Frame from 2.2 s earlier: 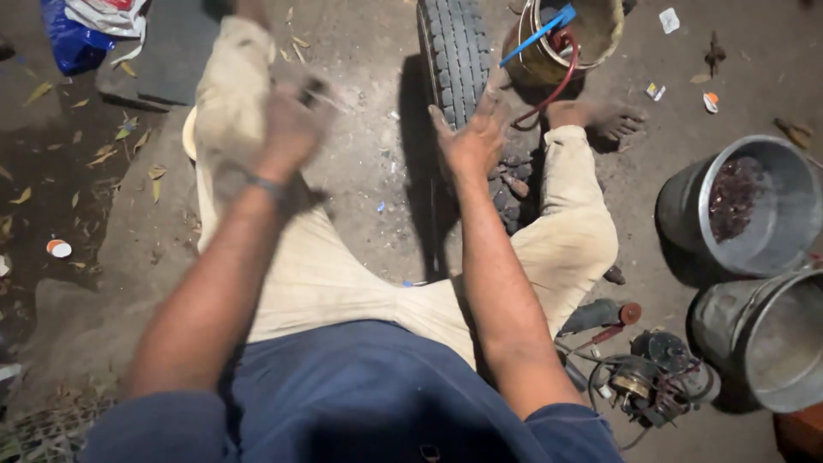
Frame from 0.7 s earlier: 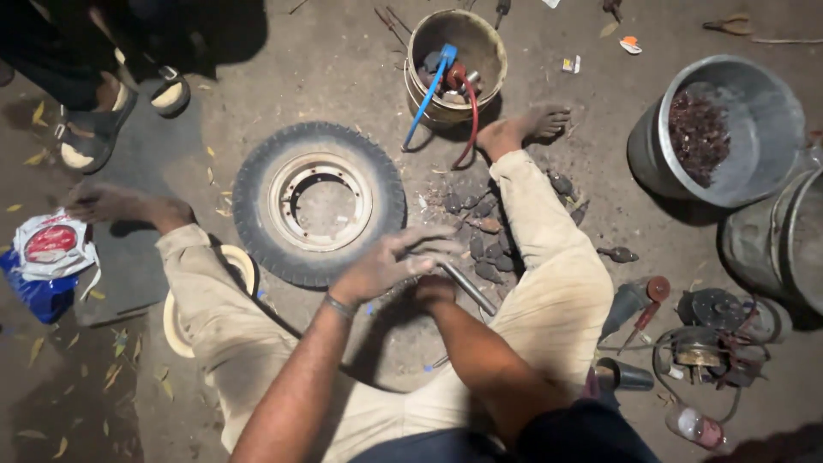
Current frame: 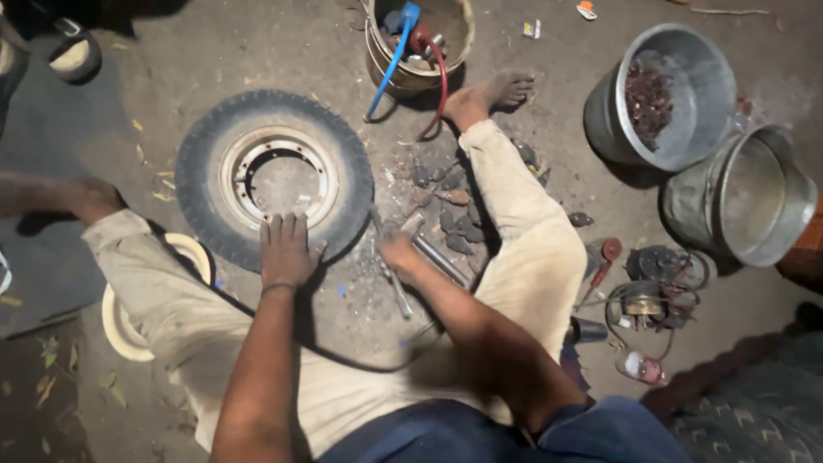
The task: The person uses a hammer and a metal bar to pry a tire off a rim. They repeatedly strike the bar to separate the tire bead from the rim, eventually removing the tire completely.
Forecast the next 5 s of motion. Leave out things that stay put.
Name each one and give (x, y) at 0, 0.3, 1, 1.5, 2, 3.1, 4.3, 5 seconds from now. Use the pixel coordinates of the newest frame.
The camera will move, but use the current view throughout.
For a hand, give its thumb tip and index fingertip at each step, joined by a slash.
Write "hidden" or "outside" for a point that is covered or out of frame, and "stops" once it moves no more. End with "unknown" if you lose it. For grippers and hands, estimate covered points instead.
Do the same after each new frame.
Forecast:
small worn rubber tire: (275, 180) (274, 177) (271, 175) (275, 188) (277, 197) (271, 189) (274, 186) (259, 195)
off-white metal wheel rim: (278, 179) (278, 179) (278, 179) (280, 184) (281, 193) (277, 189) (274, 185) (262, 192)
steel pry bar: (381, 233) (359, 240) (364, 235) (370, 233) (367, 239) (364, 257) (353, 262) (365, 254)
left hand: (322, 244)/(301, 212) (328, 276)/(310, 227) (323, 284)/(310, 239) (337, 227)/(308, 214) (340, 230)/(311, 220) (315, 243)/(294, 231) (305, 240)/(286, 228) (315, 242)/(293, 227)
right hand: (370, 239)/(370, 238) (356, 262)/(361, 272) (373, 260)/(388, 247) (411, 257)/(390, 235) (389, 269)/(378, 256) (377, 271)/(382, 258) (363, 288)/(368, 283) (383, 264)/(375, 250)

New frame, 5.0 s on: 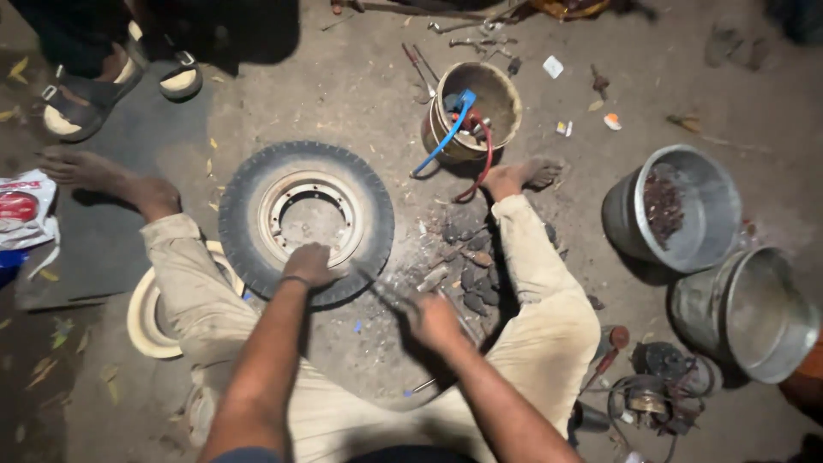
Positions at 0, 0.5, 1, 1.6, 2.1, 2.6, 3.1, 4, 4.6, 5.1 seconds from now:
small worn rubber tire: (306, 224) (306, 225) (307, 227) (306, 223) (308, 227) (305, 246) stops
off-white metal wheel rim: (310, 221) (310, 222) (310, 226) (309, 221) (309, 223) (307, 243) (309, 242) (313, 244) (308, 246) (305, 246)
steel pry bar: (392, 296) (362, 296) (370, 308) (394, 280) (379, 276) (395, 281) (399, 270) (394, 299) (392, 282) (397, 279)
left hand: (346, 276)/(327, 258) (336, 271)/(317, 258) (331, 284)/(317, 263) (337, 278)/(316, 259) (347, 274)/(336, 256) (365, 289)/(336, 271) (371, 288)/(343, 264) (363, 300)/(336, 278) (359, 303)/(331, 281) (370, 283)/(338, 264)
right hand: (407, 308)/(402, 293) (378, 315)/(378, 309) (385, 335)/(393, 333) (419, 306)/(423, 299) (397, 284)/(400, 280) (419, 293)/(416, 282) (417, 277)/(416, 265) (414, 308)/(410, 298) (412, 288)/(413, 278) (423, 290)/(417, 281)

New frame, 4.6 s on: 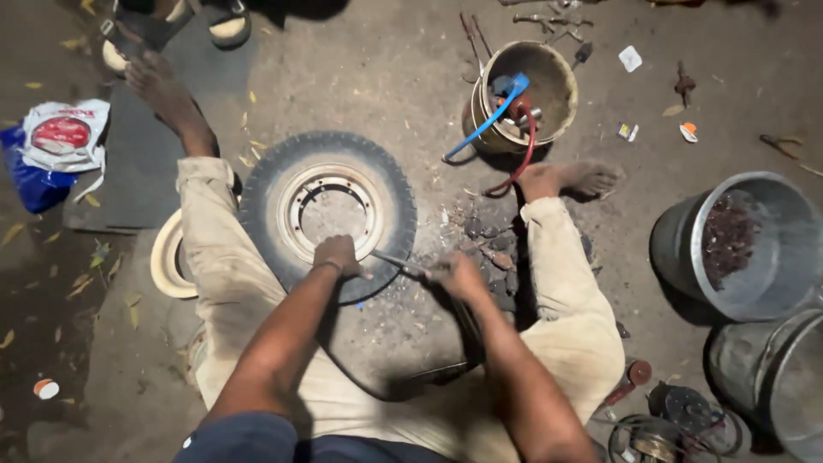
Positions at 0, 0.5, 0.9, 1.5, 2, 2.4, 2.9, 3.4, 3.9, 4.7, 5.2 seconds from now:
small worn rubber tire: (329, 217) (326, 216) (326, 217) (323, 215) (324, 218) (323, 217) (325, 217) (327, 216) (328, 217) (327, 217) (307, 205)
off-white metal wheel rim: (329, 213) (327, 213) (327, 215) (327, 215) (326, 217) (325, 216) (327, 215) (330, 213) (331, 212) (329, 214) (310, 204)
steel pry bar: (406, 266) (412, 264) (397, 262) (402, 260) (406, 250) (394, 239) (401, 230) (372, 261) (385, 260) (410, 257) (382, 260)
left hand: (369, 280)/(347, 253) (384, 262)/(358, 237) (385, 262)/(357, 238) (383, 265)/(355, 243) (385, 269)/(354, 244) (385, 270)/(352, 248) (385, 261)/(356, 238) (367, 261)/(351, 249) (367, 257)/(354, 244) (337, 285)/(327, 259) (315, 244)/(307, 237)
right hand: (425, 276)/(429, 266) (436, 280)/(432, 270) (416, 271)/(422, 264) (439, 261)/(443, 253) (426, 262)/(430, 260) (414, 258)/(419, 255) (419, 231)/(423, 232) (396, 267)/(397, 268) (412, 258)/(414, 260) (435, 265)/(440, 254) (403, 267)/(408, 259)

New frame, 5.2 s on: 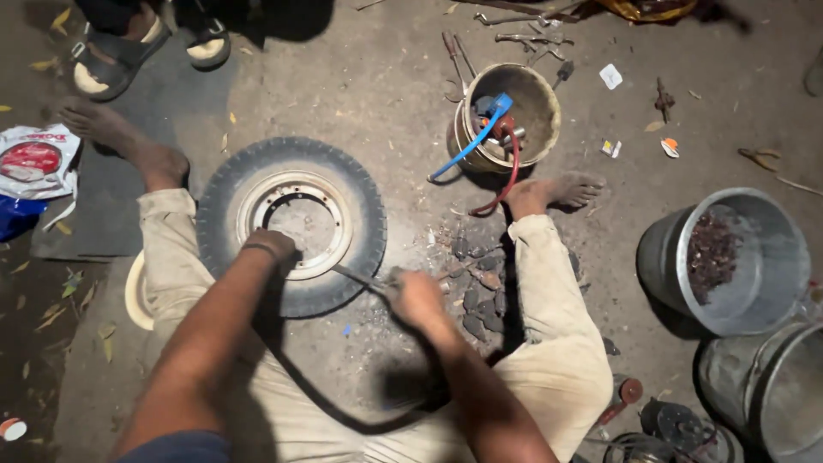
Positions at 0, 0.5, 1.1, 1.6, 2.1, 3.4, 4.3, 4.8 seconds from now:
small worn rubber tire: (292, 226) (322, 238) (330, 251) stops
off-white metal wheel rim: (294, 225) (325, 235) (333, 249) stops
steel pry bar: (369, 283) (426, 260) (425, 268) (414, 262) (407, 263) (403, 314) (388, 304) (421, 261)
left hand: (300, 266)/(292, 258) (382, 279)/(357, 246) (406, 280)/(368, 267) (403, 283)/(363, 270) (406, 279)/(369, 272) (363, 314)/(349, 288) (357, 311)/(347, 292) (404, 258)/(381, 256)
right hand: (391, 289)/(395, 280) (466, 276)/(465, 267) (429, 279)/(444, 272) (439, 249)/(443, 250) (444, 256)/(446, 253) (431, 348)/(429, 337) (390, 322)/(389, 325) (440, 267)/(440, 257)

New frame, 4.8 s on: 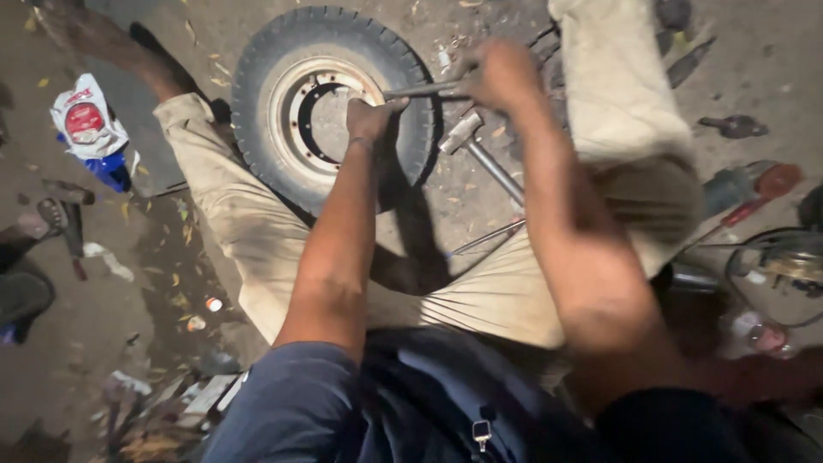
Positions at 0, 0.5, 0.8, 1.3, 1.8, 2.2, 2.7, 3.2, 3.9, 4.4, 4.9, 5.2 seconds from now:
small worn rubber tire: (334, 113) (334, 111) (335, 114) (332, 116) (332, 116) (330, 119) (331, 98) (329, 106) (315, 141) stops
off-white metal wheel rim: (327, 118) (327, 106) (318, 113) (311, 116) (312, 121) (305, 124) (303, 112) (302, 119) (267, 134) (280, 154) (183, 224) (145, 264)
steel pry bar: (431, 90) (416, 62) (393, 55) (370, 103) (379, 108) (380, 171) (328, 160) (322, 205) (340, 200) (349, 188) (363, 210) (337, 199)
left hand: (413, 93)/(391, 98) (412, 96)/(381, 103) (406, 98)/(379, 110) (423, 101)/(378, 101) (425, 103)/(389, 109) (418, 140)/(385, 126) (430, 115)/(394, 105) (421, 151)/(384, 127) (388, 104)/(381, 105) (362, 177)/(349, 172) (291, 174)/(289, 167) (173, 228)/(170, 229)
right hand: (459, 88)/(455, 75) (437, 77)/(442, 57) (425, 74)/(439, 55) (447, 82)/(450, 65) (461, 80)/(470, 66) (478, 132)/(477, 117) (473, 108)/(483, 92) (442, 150)/(451, 134) (454, 164)/(466, 148) (449, 170)/(460, 154) (442, 168)/(450, 149) (454, 159)/(469, 144)

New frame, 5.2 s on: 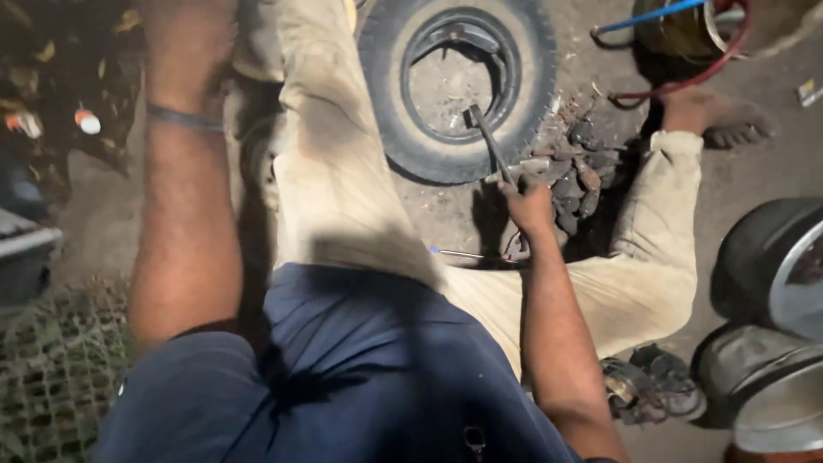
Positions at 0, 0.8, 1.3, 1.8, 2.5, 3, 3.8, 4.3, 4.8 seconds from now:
small worn rubber tire: (457, 80) (457, 80) (457, 80) (457, 80) (515, 91) (488, 65) (493, 98) (530, 109) (512, 128)
off-white metal wheel rim: (255, 39) (222, 166) (222, 149) (200, 122) stops
steel pry bar: (494, 150) (466, 166) (460, 242) (499, 254) stops
left hand: (222, 17)/(213, 13) (248, 184)/(228, 181) (248, 157)/(201, 145) (388, 106)/(396, 70) (552, 154)/(542, 74) (537, 112)/(553, 2) (520, 118)/(501, 17) (532, 174)/(534, 74) (550, 192)/(564, 103)
right hand: (501, 183)/(515, 182) (530, 197)/(538, 198) (506, 241)/(508, 226) (504, 210)/(520, 195) (551, 173)/(552, 172) (558, 125)/(542, 121) (518, 101)/(471, 82) (496, 127)/(481, 92) (524, 123)/(508, 100)

